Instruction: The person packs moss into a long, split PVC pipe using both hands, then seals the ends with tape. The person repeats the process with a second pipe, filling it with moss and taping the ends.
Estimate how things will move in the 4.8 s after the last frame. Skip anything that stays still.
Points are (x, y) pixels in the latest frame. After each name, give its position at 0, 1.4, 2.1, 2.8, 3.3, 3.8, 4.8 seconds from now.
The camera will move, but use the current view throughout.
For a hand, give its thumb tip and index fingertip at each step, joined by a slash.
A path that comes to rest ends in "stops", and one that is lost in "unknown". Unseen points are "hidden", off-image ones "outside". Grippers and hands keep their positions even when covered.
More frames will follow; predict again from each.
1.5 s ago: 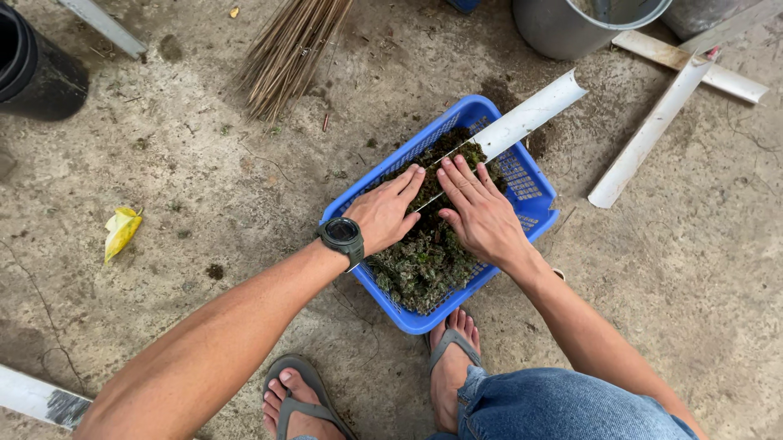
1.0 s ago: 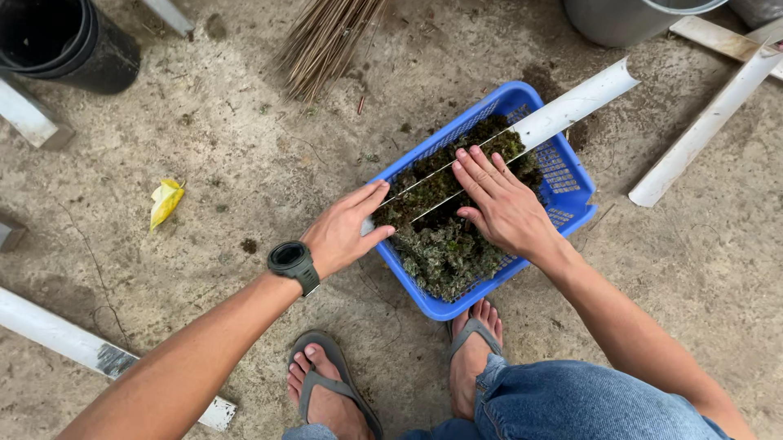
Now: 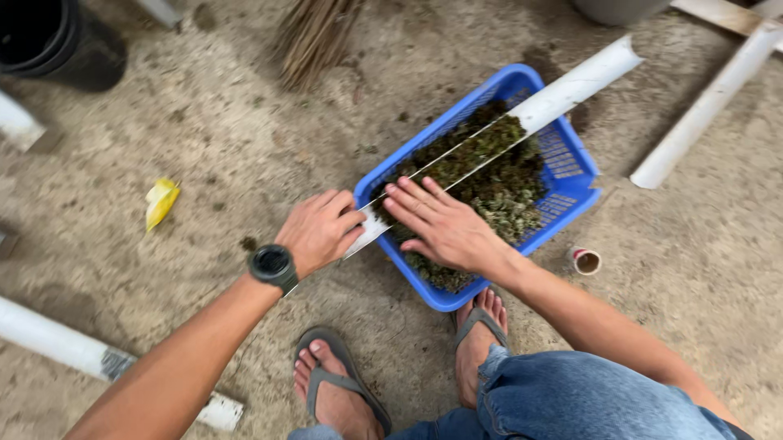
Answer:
roll of clear tape with white and pink core: (585, 260) (586, 256) (574, 259) (577, 263) (577, 263) (578, 249) (578, 215)
left hand: (362, 233)/(358, 224) (380, 245)/(370, 193) (375, 237)/(371, 191) (377, 236)/(374, 191) (379, 234)/(375, 190) (378, 232)/(374, 189) (472, 256)/(473, 244)
right hand: (402, 248)/(387, 197) (570, 274)/(586, 262) (576, 251)/(584, 246) (487, 140)/(510, 126) (517, 131)/(519, 125) (512, 149)/(508, 132) (578, 248)/(579, 219)

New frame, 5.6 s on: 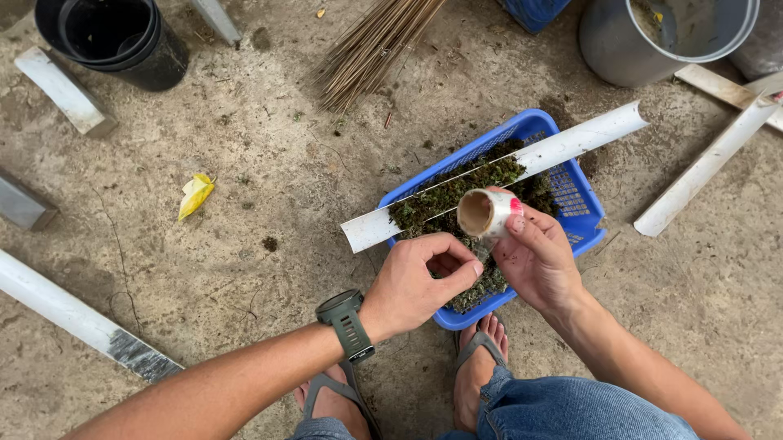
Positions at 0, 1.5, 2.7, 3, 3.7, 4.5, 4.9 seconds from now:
white split PVC pipe filled with moss: (495, 175) (495, 175) (495, 175) (495, 175) (493, 173) (506, 176) (530, 169)
roll of clear tape with white and pink core: (488, 214) (434, 266) (413, 223) (412, 224) (418, 219) (402, 196) (402, 193)
left hand: (478, 267)/(473, 267) (421, 264)/(431, 241) (414, 251)/(407, 248) (403, 272)/(383, 250) (387, 250)/(380, 192) (401, 239)/(377, 206) (399, 251)/(376, 235)
right hand: (516, 219)/(491, 195) (452, 266)/(465, 226) (419, 245)/(407, 222) (417, 245)/(405, 223) (424, 239)/(413, 217) (407, 207)/(402, 194) (406, 189)/(406, 188)

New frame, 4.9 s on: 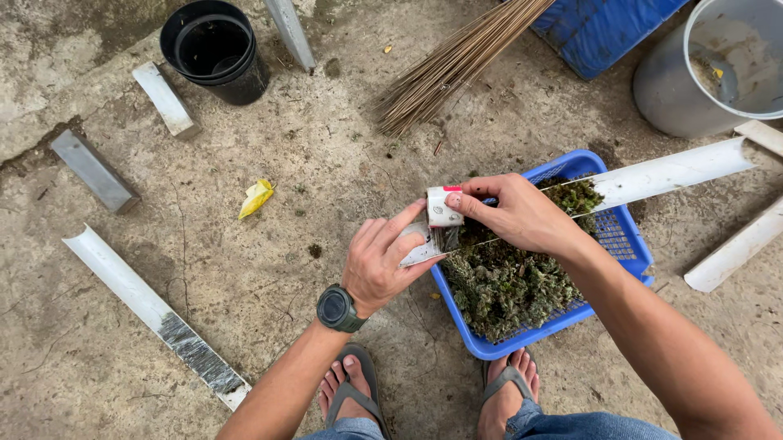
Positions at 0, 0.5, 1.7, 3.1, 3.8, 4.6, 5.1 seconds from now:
white split PVC pipe filled with moss: (569, 198) (599, 217) (652, 273) (638, 262) (623, 196) (651, 219) (643, 238)
roll of clear tape with white and pink core: (445, 205) (446, 214) (481, 213) (473, 211) (474, 283) (496, 228) (463, 196)
left hand: (436, 258)/(418, 238) (446, 270)/(431, 245) (474, 302)/(481, 250) (470, 292)/(471, 234) (448, 254)/(437, 197) (451, 268)/(437, 214) (447, 281)/(463, 240)
right hand: (450, 201)/(449, 202) (524, 273)/(514, 279) (493, 229)/(466, 210) (480, 235)/(481, 217) (469, 316)/(459, 281) (511, 267)/(487, 218) (486, 214)/(482, 194)

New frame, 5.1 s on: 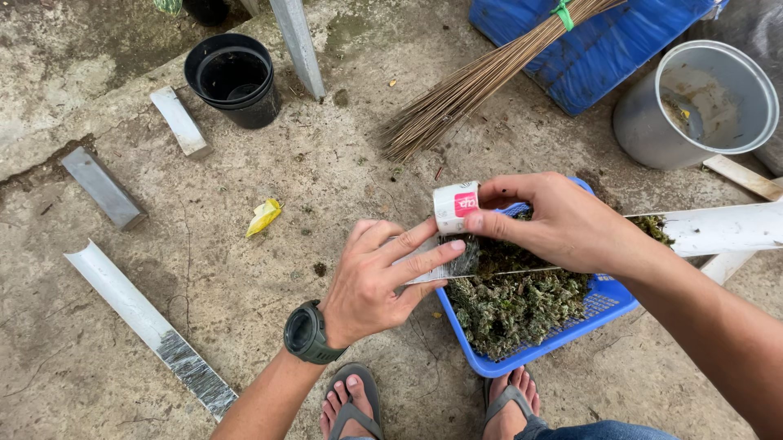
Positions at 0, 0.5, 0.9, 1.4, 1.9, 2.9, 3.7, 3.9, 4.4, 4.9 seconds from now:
white split PVC pipe filled with moss: (612, 240) (612, 252) (621, 268) (645, 287) (680, 215) (682, 162) (697, 132) (686, 140) (727, 233) (640, 300)
roll of clear tape with white and pink core: (456, 208) (468, 215) (468, 225) (474, 193) (489, 183) hidden (498, 207) (518, 239) (608, 190) (506, 244)
left hand: (441, 284)/(457, 243) (448, 295)/(460, 242) (452, 308)/(467, 251) (447, 281)/(453, 223) (468, 247)/(468, 182) (487, 209)/(480, 144) (488, 195)/(480, 131) (477, 195)/(470, 136) (486, 247)/(496, 195) (423, 331)/(433, 268)
right hand: (476, 222)/(473, 208) (530, 295)/(526, 284) (500, 261)/(476, 240) (487, 226)/(498, 209) (483, 233)/(494, 196) (505, 210)/(512, 167) (494, 248)/(489, 225) (503, 291)/(498, 256) (622, 227)/(594, 205) (529, 266)/(505, 264)

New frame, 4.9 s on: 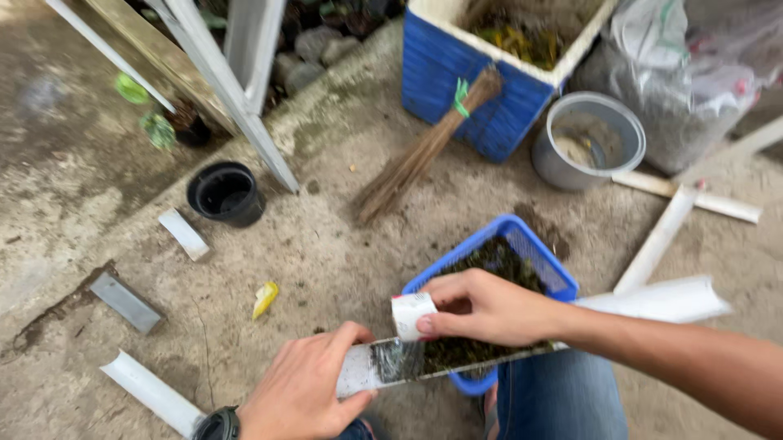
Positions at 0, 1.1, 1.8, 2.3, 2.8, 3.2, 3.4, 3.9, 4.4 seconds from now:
white split PVC pipe filled with moss: (532, 336) (542, 334) (557, 383) (554, 375) (541, 347) (540, 340) (544, 339) (552, 338) (552, 344)
roll of clear tape with white and pink core: (415, 315) (433, 313) (444, 342) (474, 301) (472, 365) (471, 414) stops
left hand: (371, 402)/(371, 345) (391, 398)/(426, 339) (399, 423)/(440, 364) (428, 436)/(418, 358) (407, 402)/(402, 332) (414, 385)/(410, 327) (419, 384)/(414, 331) (420, 387)/(420, 332) (426, 390)/(423, 340)
right hand: (430, 330)/(421, 331) (439, 303)/(432, 318) (442, 376)/(447, 347) (446, 323)/(449, 299) (446, 372)/(449, 326) outside/(460, 434) outside/(458, 437) outside outside/(456, 437)

